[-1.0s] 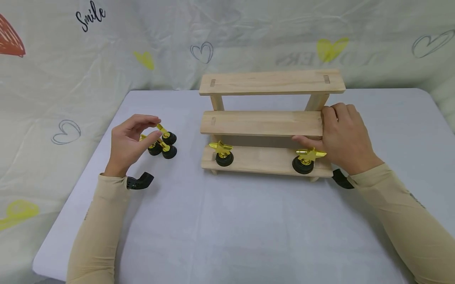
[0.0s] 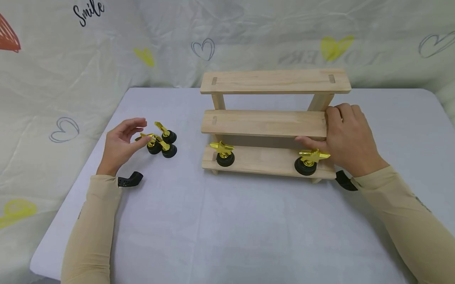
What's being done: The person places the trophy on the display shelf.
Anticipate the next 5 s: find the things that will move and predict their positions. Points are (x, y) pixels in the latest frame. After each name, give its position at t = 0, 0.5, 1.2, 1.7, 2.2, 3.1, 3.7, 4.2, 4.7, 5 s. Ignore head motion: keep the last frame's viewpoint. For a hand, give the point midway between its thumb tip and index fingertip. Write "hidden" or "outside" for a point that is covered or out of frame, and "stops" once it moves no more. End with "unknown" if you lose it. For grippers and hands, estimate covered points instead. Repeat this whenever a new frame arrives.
gold star trophy with black base: (151, 143) (151, 143) (151, 143) (150, 142) (150, 142) (146, 133) (141, 128) (135, 121) (147, 116) (155, 112)
left hand: (152, 131) (159, 136) (160, 141) (159, 144) (159, 145) (156, 137) (150, 129) (145, 121) (153, 117) (161, 112)

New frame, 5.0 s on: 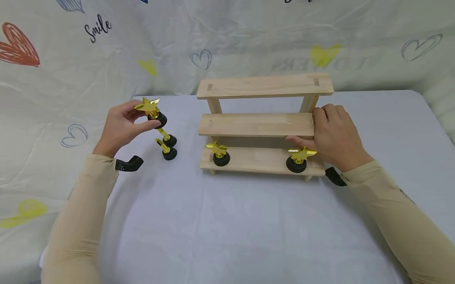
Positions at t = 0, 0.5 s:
gold star trophy with black base: (153, 113) (169, 109)
left hand: (161, 117) (178, 112)

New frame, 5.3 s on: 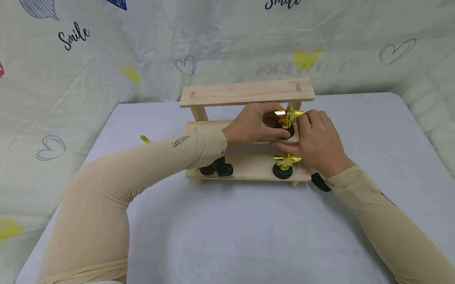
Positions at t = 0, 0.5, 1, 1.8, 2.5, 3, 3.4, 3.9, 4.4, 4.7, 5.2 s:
left hand: (295, 129) (295, 129) (289, 126) (221, 105) (152, 109) (147, 131) (149, 143) (149, 148) (147, 151) stops

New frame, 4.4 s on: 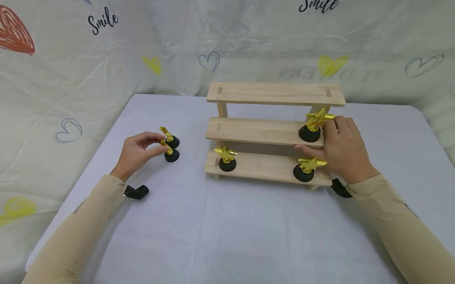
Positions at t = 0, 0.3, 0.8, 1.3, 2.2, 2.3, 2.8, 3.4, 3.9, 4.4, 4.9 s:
gold star trophy with black base: (169, 151) (168, 150) (166, 151) (167, 151) (167, 151) (168, 151) (169, 151) (169, 152) (170, 150) (170, 147) (169, 137)
left hand: (170, 144) (170, 145) (170, 147) (174, 152) (176, 153) (177, 154) (177, 155) (176, 156) (176, 155) (177, 152) (176, 142)

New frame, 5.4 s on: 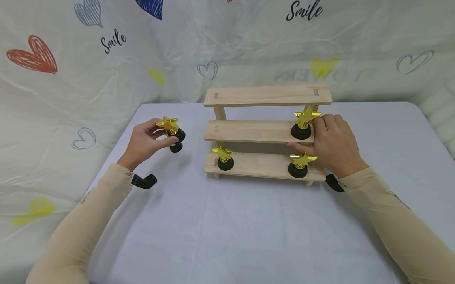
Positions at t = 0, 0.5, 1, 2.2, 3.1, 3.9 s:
gold star trophy with black base: (173, 129) (178, 120) (189, 116) (218, 119) (228, 124) (229, 124)
left hand: (180, 134) (186, 124) (197, 118) (226, 122) (235, 128) (235, 126)

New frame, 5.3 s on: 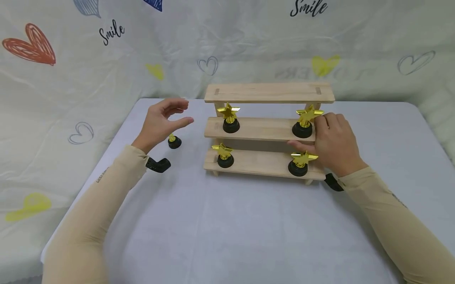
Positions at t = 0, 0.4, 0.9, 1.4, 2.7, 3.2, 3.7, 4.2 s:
gold star trophy with black base: (173, 139) (173, 139) (173, 139) (172, 137) (171, 137) (172, 134) (172, 127) (171, 119)
left hand: (196, 112) (177, 119) (175, 127) (178, 135) (180, 141) (180, 138) (179, 131) (178, 123)

